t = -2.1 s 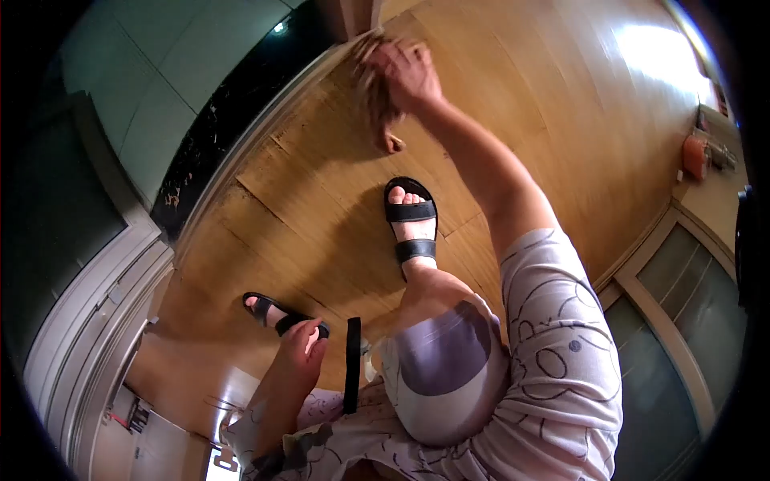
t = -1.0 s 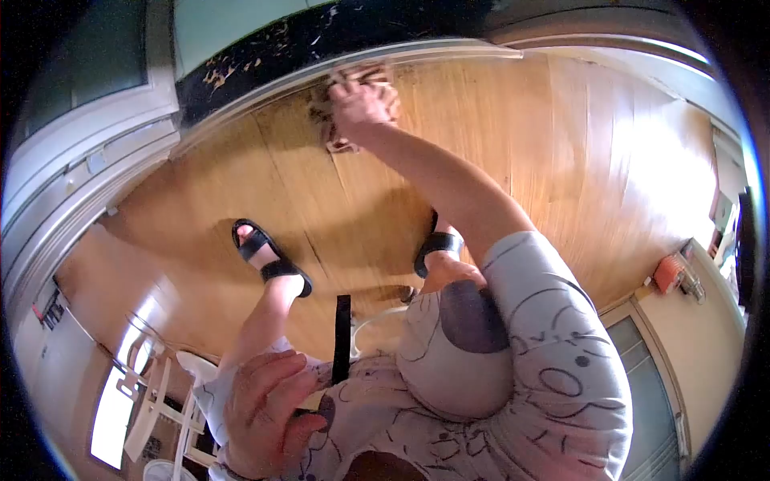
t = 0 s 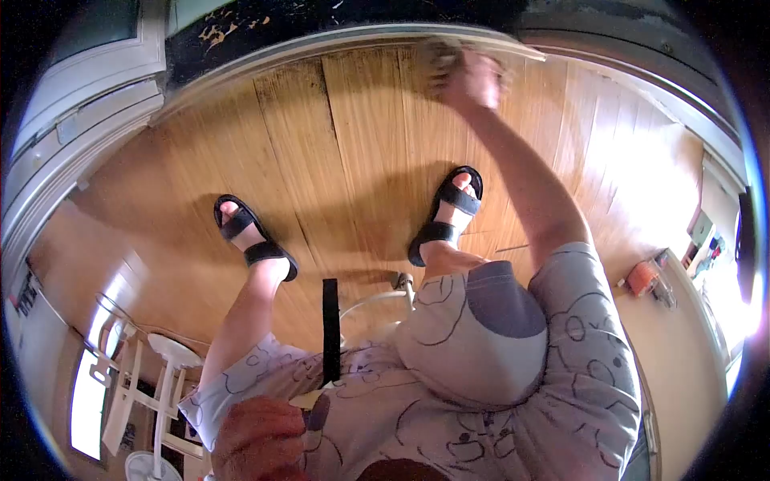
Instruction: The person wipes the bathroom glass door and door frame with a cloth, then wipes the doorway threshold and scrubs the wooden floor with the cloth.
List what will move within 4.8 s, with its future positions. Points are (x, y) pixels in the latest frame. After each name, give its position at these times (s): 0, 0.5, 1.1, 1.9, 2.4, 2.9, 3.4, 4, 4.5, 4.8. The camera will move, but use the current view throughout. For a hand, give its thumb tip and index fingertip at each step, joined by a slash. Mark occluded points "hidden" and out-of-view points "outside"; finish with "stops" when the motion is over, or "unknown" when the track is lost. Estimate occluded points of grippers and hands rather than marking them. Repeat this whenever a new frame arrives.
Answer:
brown striped cloth: (463, 72) (474, 73) (357, 100) (370, 91) (377, 88) (394, 75) (404, 92) (419, 76) (411, 96) (413, 78)
left hand: (261, 458)/(258, 420) (285, 451)/(271, 417) (352, 185)/(365, 149) (378, 113)/(375, 84) (384, 106)/(384, 79) (397, 93)/(392, 77) (413, 105)/(416, 84) (422, 88)/(418, 86) (416, 112)/(415, 98) (409, 100)/(403, 85)
right hand: (444, 67)/(450, 50) (469, 78)/(477, 53) (387, 101)/(390, 78) (395, 113)/(401, 82) (409, 107)/(408, 80) (430, 101)/(428, 75) (441, 118)/(440, 91) (451, 107)/(449, 86) (444, 130)/(443, 105) (441, 111)/(437, 85)

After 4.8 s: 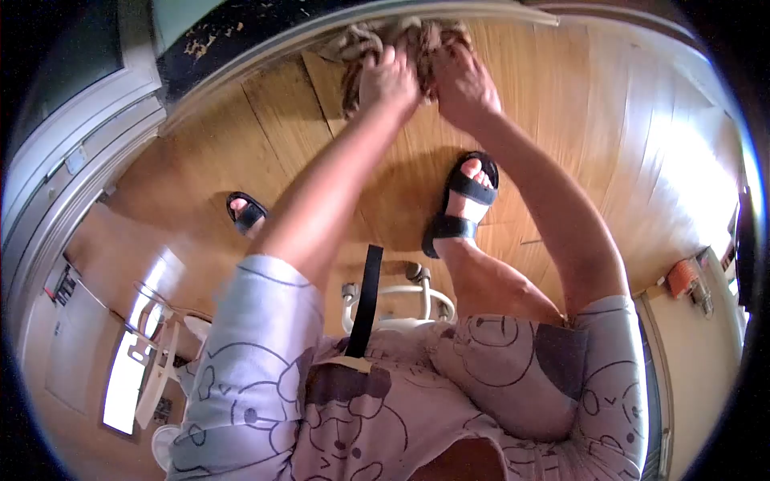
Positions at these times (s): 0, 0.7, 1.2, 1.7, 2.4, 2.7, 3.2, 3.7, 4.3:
brown striped cloth: (403, 58) (270, 100) (284, 89) (298, 77) (232, 115) (312, 80) (276, 94) (287, 99) (291, 92)
left hand: (403, 82)/(396, 67) (266, 113)/(256, 99) (286, 104)/(278, 92) (316, 97)/(316, 99) (238, 125)/(231, 115) (290, 97)/(287, 85) (295, 91)/(293, 87) (268, 101)/(270, 103) (298, 83)/(298, 89)
right hand: (439, 92)/(431, 62) (285, 109)/(274, 81) (303, 99)/(288, 69) (338, 76)/(330, 50) (293, 103)/(281, 83) (376, 82)/(384, 52) stops

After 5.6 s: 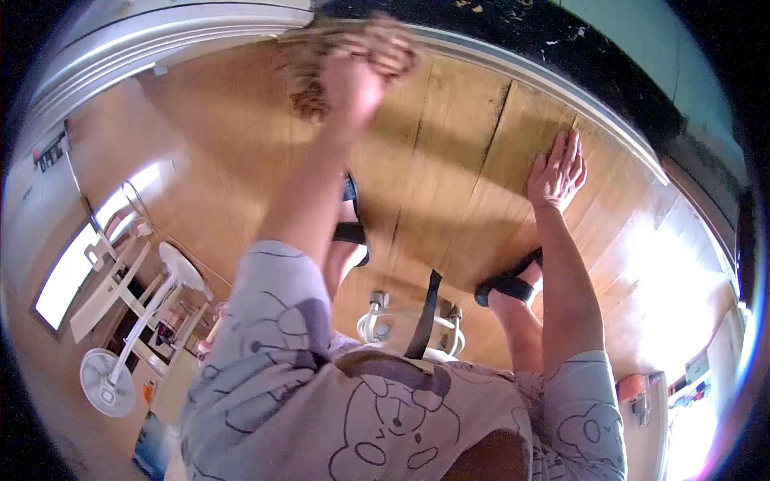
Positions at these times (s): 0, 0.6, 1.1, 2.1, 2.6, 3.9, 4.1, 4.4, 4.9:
brown striped cloth: (345, 63) (355, 66) (373, 67) (374, 34) (377, 33) (385, 31) (398, 32) (519, 52) (424, 55)
left hand: (358, 73)/(355, 71) (372, 76)/(359, 59) (377, 46)/(353, 24) (364, 13)/outside (388, 20)/outside (371, 16)/outside (429, 35)/(400, 3) (513, 66)/(531, 45) (448, 70)/(462, 45)

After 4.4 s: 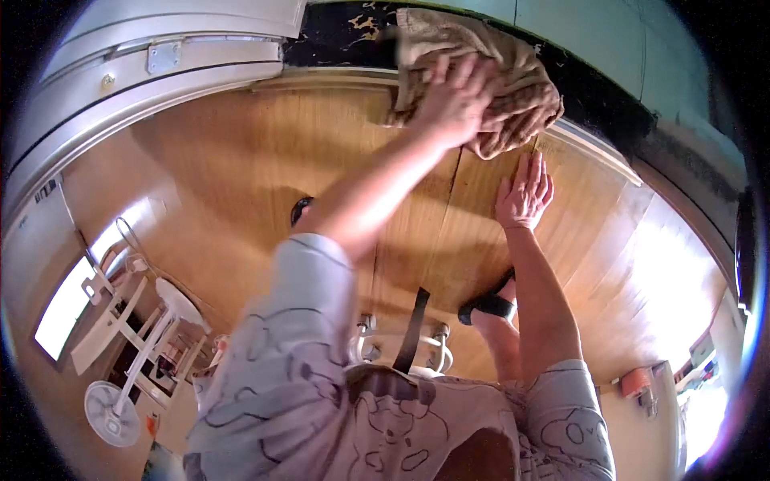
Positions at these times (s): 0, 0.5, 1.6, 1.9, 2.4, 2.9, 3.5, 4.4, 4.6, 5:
brown striped cloth: (475, 82) (384, 97) (332, 89) (325, 94) (328, 93) (339, 89) (487, 124) (531, 120) (608, 173) (596, 153)
left hand: (470, 97)/(486, 72) (408, 109)/(419, 83) (308, 87)/(297, 76) (298, 97)/(284, 88) (303, 94)/(292, 85) (312, 68)/(302, 70) (445, 137)/(439, 108) (412, 183)/(356, 139) stops
right hand: (507, 178)/(524, 154) (506, 180)/(526, 156) (508, 177)/(525, 154) (507, 177)/(524, 154) (507, 178)/(525, 154) (507, 177)/(525, 155) (534, 171)/(546, 160) (528, 126)/(547, 100) (599, 157)/(615, 144) (612, 123)/(636, 124)

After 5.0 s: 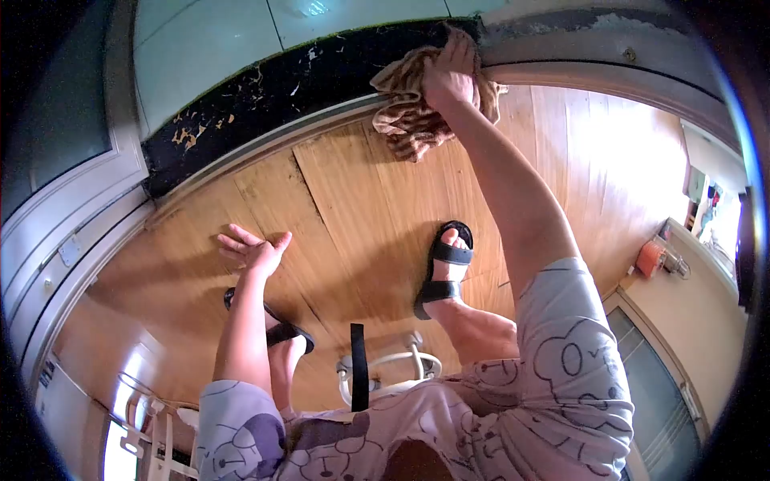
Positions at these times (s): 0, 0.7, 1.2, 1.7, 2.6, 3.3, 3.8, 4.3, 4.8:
brown striped cloth: (431, 96) (418, 73) (421, 69) (299, 101) (367, 136) (397, 135) (406, 136) (320, 160) (345, 157)
right hand: (427, 58)/(452, 39) (420, 12)/(439, 9) (416, 19)/(453, 12) (265, 126)/(256, 95) (359, 124)/(359, 99) (351, 160)/(343, 130) (346, 154)/(366, 119) (290, 186)/(292, 160) (294, 182)/(291, 165)

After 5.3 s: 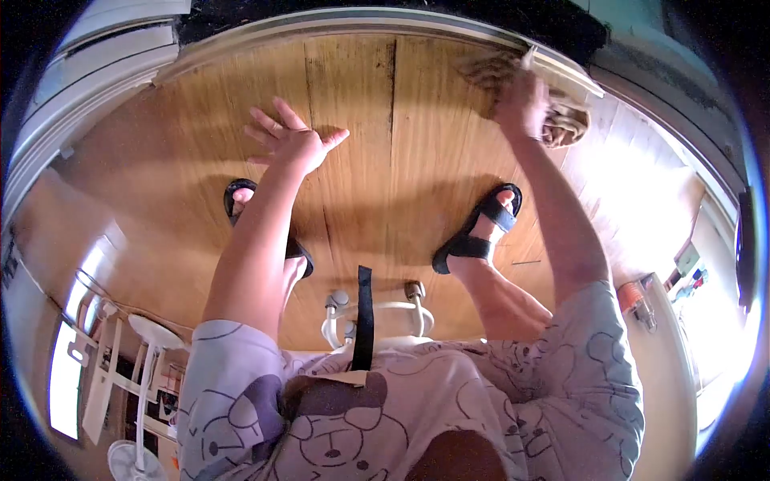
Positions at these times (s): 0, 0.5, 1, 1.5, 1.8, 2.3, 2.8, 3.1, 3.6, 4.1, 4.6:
brown striped cloth: (532, 99) (520, 93) (504, 88) (442, 86) (452, 88) (451, 86) (417, 89) (462, 82) (423, 91) (383, 74) (259, 56)
right hand: (497, 88)/(502, 75) (502, 90)/(507, 72) (502, 73)/(494, 58) (388, 74)/(385, 61) (390, 64)/(401, 42) (402, 57)/(396, 43) (338, 69)/(337, 62) (432, 76)/(434, 64) (363, 97)/(365, 69) (472, 118)/(499, 99) (462, 115)/(493, 95)

